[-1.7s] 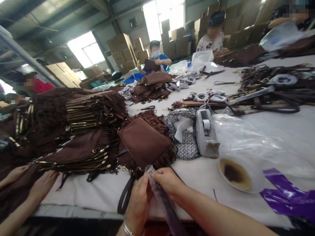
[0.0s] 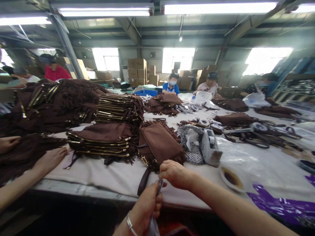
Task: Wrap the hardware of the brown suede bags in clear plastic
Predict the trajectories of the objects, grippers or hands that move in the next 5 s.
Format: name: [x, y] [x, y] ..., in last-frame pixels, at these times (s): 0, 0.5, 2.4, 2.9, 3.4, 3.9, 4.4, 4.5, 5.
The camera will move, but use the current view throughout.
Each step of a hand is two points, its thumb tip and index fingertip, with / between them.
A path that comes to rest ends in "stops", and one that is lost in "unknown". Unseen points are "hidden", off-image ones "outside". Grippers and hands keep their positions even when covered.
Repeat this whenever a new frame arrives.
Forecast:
brown strap in clear plastic sleeve: [156, 206] [156, 202] [161, 176] [159, 180] [158, 182] [159, 181] [160, 203] [159, 207] [154, 211]
left hand: [158, 178]/[165, 185] [162, 176]/[165, 181] [164, 176]/[162, 186] [158, 180]/[160, 188] [154, 184]/[157, 183] [155, 185]/[159, 177] [161, 180]/[164, 187] [161, 180]/[164, 189] [160, 183]/[163, 189]
right hand: [162, 179]/[162, 181] [164, 177]/[163, 179] [219, 156]/[216, 159] [181, 174]/[183, 182] [162, 177]/[163, 182] [164, 179]/[164, 184] [169, 183]/[165, 183] [168, 183]/[164, 184] [164, 187]/[163, 186]

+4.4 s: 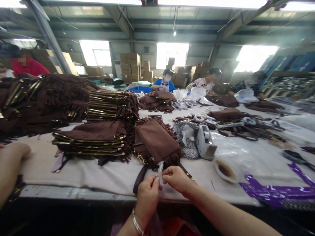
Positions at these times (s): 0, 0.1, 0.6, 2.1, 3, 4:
brown strap in clear plastic sleeve: [157, 200] [157, 204] [153, 209] [166, 208] [172, 208] [170, 206]
left hand: [158, 178]/[162, 184] [159, 177]/[161, 186] [158, 180]/[161, 186] [160, 180]/[161, 188] [161, 181]/[162, 187] [172, 179]/[171, 186]
right hand: [166, 179]/[163, 180] [165, 180]/[162, 181] [161, 184]/[160, 183] [159, 173]/[166, 180] [163, 187]/[168, 190] [167, 192]/[167, 191]

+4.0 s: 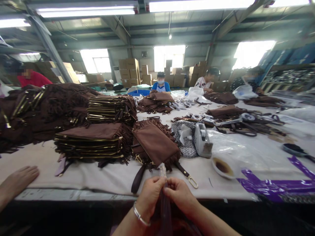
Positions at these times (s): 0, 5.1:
brown strap in clear plastic sleeve: [165, 203] [196, 183]

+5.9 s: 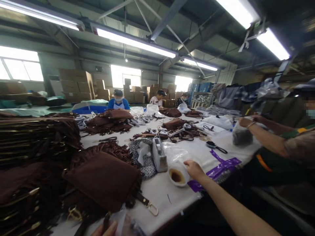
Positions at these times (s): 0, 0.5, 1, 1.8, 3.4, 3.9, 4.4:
small piece of clear plastic wrap: hidden [121, 226] outside outside [102, 230] [101, 224] [100, 229]
right hand: [188, 165]/[183, 163] [138, 208]/[141, 224] [124, 234]/outside outside outside [109, 225]/[108, 230] [104, 223]/[102, 226]

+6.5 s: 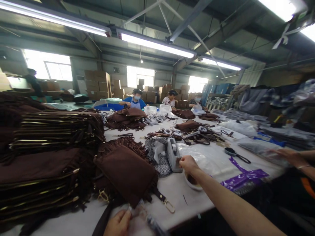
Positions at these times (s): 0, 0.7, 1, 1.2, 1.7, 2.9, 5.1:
brown suede fringed bag: hidden [132, 170] [132, 170] [131, 169] [130, 174] [129, 178] [121, 165]
small piece of clear plastic wrap: hidden [124, 219] [125, 217] [125, 216] [128, 223] [124, 229] hidden
right hand: [182, 164]/[180, 166] [128, 214]/[130, 224] [127, 214]/[130, 220] [129, 216]/[130, 223] [132, 224]/[133, 219] [128, 230]/outside unknown

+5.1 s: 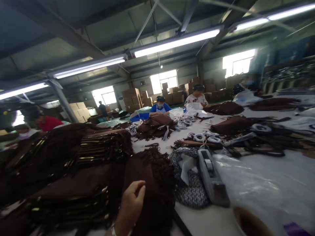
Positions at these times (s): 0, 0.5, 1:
left hand: [145, 187]/[146, 184] [115, 215]/[119, 198] [110, 197]/[112, 198]

